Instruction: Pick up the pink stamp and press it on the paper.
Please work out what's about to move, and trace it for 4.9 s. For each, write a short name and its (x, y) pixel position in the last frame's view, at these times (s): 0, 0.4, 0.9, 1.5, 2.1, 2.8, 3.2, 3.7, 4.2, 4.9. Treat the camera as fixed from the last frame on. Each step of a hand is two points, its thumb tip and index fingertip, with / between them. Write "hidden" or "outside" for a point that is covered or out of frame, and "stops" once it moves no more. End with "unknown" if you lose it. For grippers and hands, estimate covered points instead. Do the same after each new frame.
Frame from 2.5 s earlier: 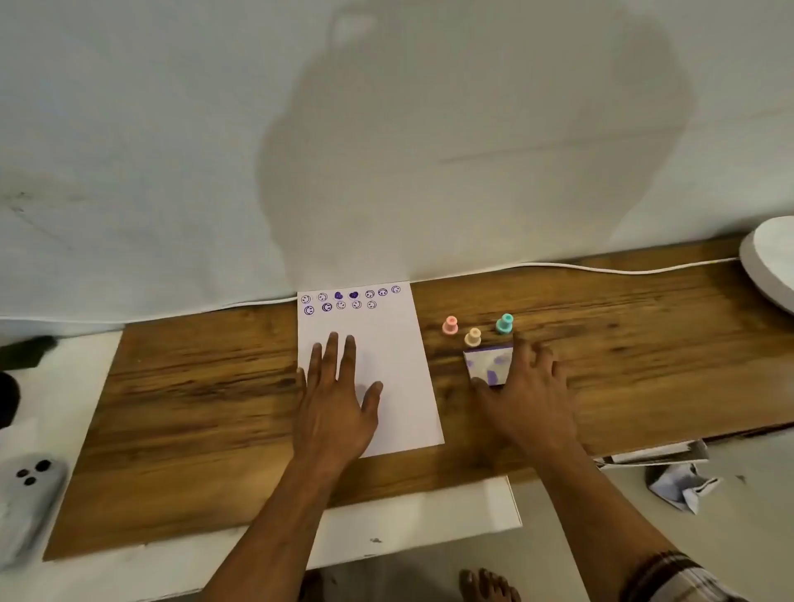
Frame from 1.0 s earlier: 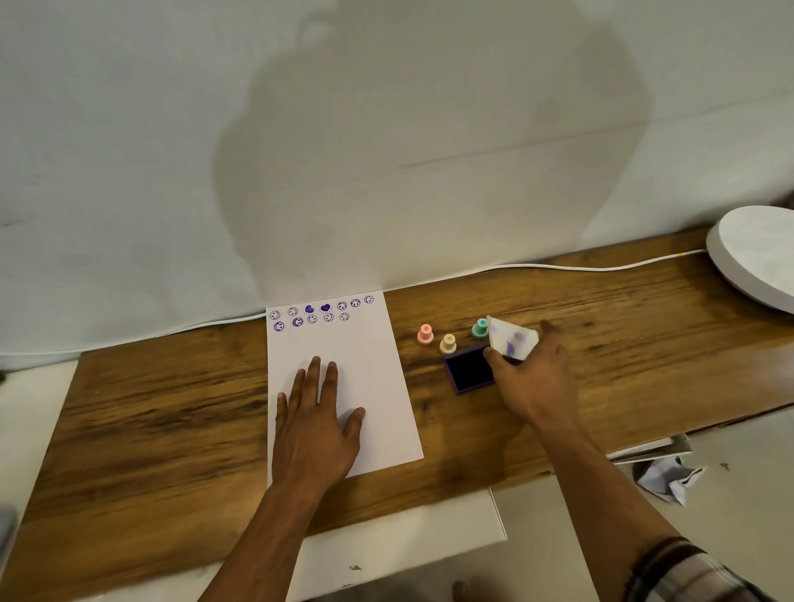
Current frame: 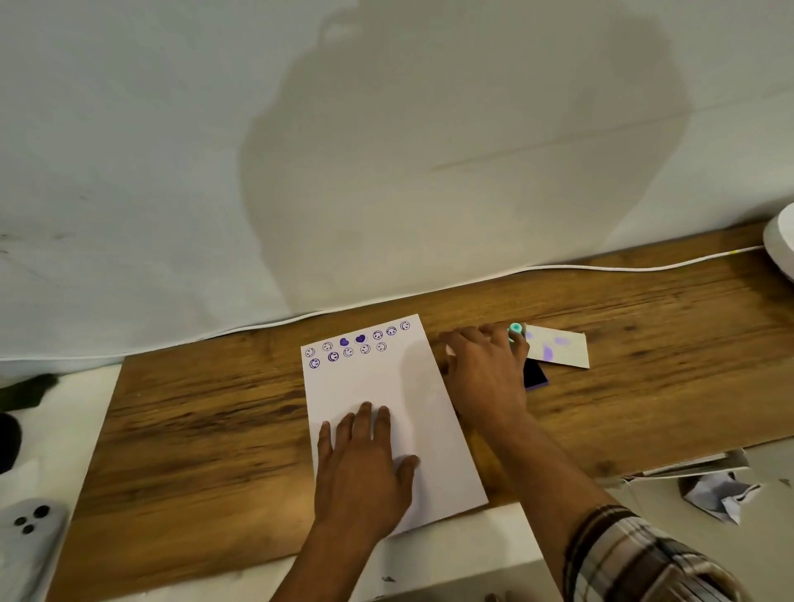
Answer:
pink stamp: (422, 351) (407, 357) (381, 376) (401, 345) (397, 336) (399, 338) (398, 339) (397, 340) (396, 339) (435, 387)
small pink stamp cap: (415, 356) (397, 361) (367, 381) (365, 398) (370, 402) (368, 402) (371, 403) (371, 405) (372, 403) (383, 411)
left hand: (413, 446)/(383, 399) (390, 389)/(372, 357) (374, 390)/(366, 371) (372, 406)/(369, 392) (375, 410)/(367, 393) (374, 410)/(366, 391) (374, 412)/(365, 393) (375, 412)/(367, 395) (375, 411)/(370, 395) (385, 427)/(380, 402)
right hand: (445, 370)/(447, 335) (409, 358)/(413, 338) (386, 382)/(382, 362) (404, 347)/(399, 330) (397, 337)/(399, 321) (403, 339)/(401, 321) (403, 344)/(400, 328) (402, 340)/(399, 328) (403, 340)/(401, 328) (440, 395)/(446, 376)

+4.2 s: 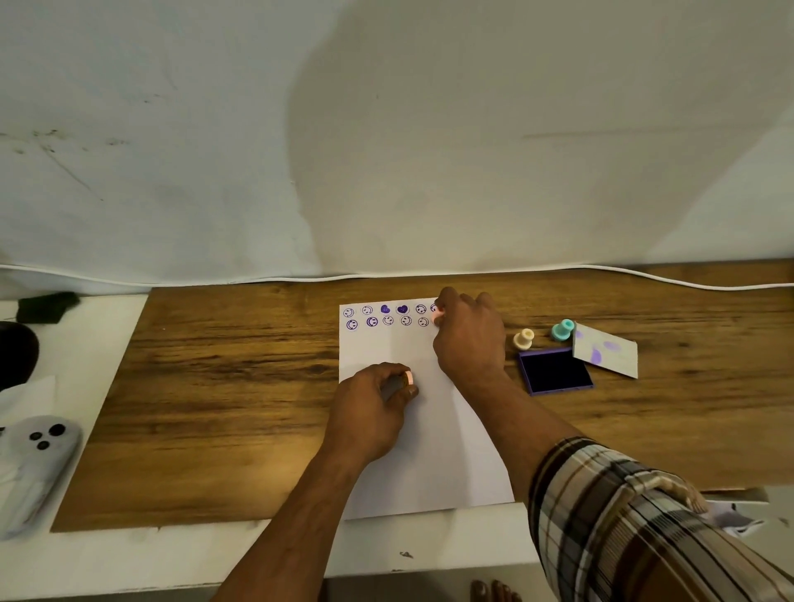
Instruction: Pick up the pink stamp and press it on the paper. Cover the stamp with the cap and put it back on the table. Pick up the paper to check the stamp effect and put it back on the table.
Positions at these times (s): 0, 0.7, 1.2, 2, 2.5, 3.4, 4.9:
pink stamp: (439, 317) (500, 372) (470, 371) (464, 382) (504, 285) (510, 302) (510, 302)
small pink stamp cap: (409, 377) (436, 388) (437, 370) (447, 382) (495, 289) (508, 309) (508, 309)
white paper with purple stamp marks: (421, 401) (421, 401) (421, 401) (421, 401) (421, 401) (419, 408) (408, 349)
left hand: (412, 386)/(406, 369) (437, 405)/(433, 378) (438, 387)/(432, 360) (448, 394)/(442, 371) (429, 387)/(405, 356) (401, 405)/(348, 355) (340, 344)/(343, 329)
right hand: (446, 318)/(446, 305) (506, 380)/(510, 361) (471, 377)/(477, 356) (466, 388)/(471, 365) (509, 283)/(508, 271) (443, 417)/(463, 367) (482, 339)/(489, 335)

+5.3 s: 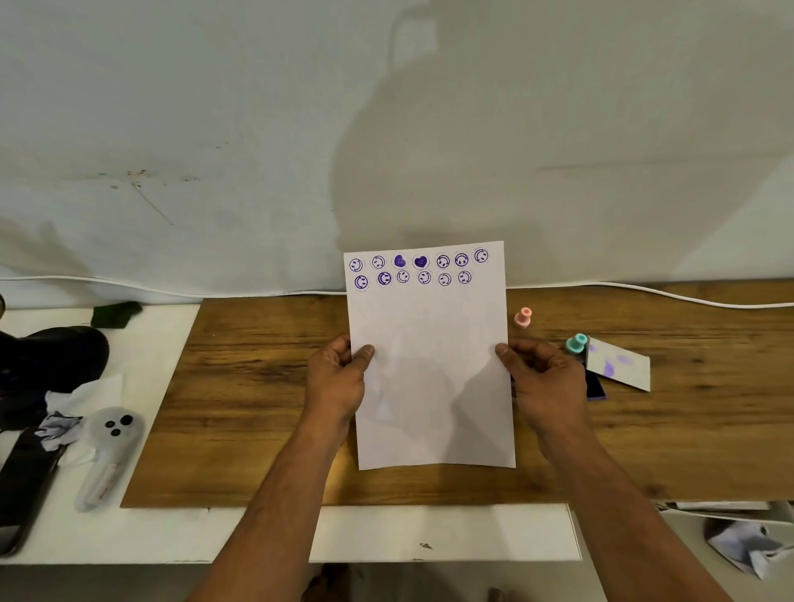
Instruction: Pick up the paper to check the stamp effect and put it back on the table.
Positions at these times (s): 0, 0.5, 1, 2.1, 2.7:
white paper with purple stamp marks: (431, 355) (433, 354) (433, 352) (431, 393) (427, 398)
left hand: (371, 350)/(375, 337) (372, 348)/(375, 333) (371, 347)/(374, 334) (381, 388)/(367, 340) (376, 393)/(371, 368)
right hand: (499, 347)/(505, 342) (500, 345)/(507, 341) (502, 343)/(508, 339) (497, 377)/(494, 360) (484, 403)/(483, 376)

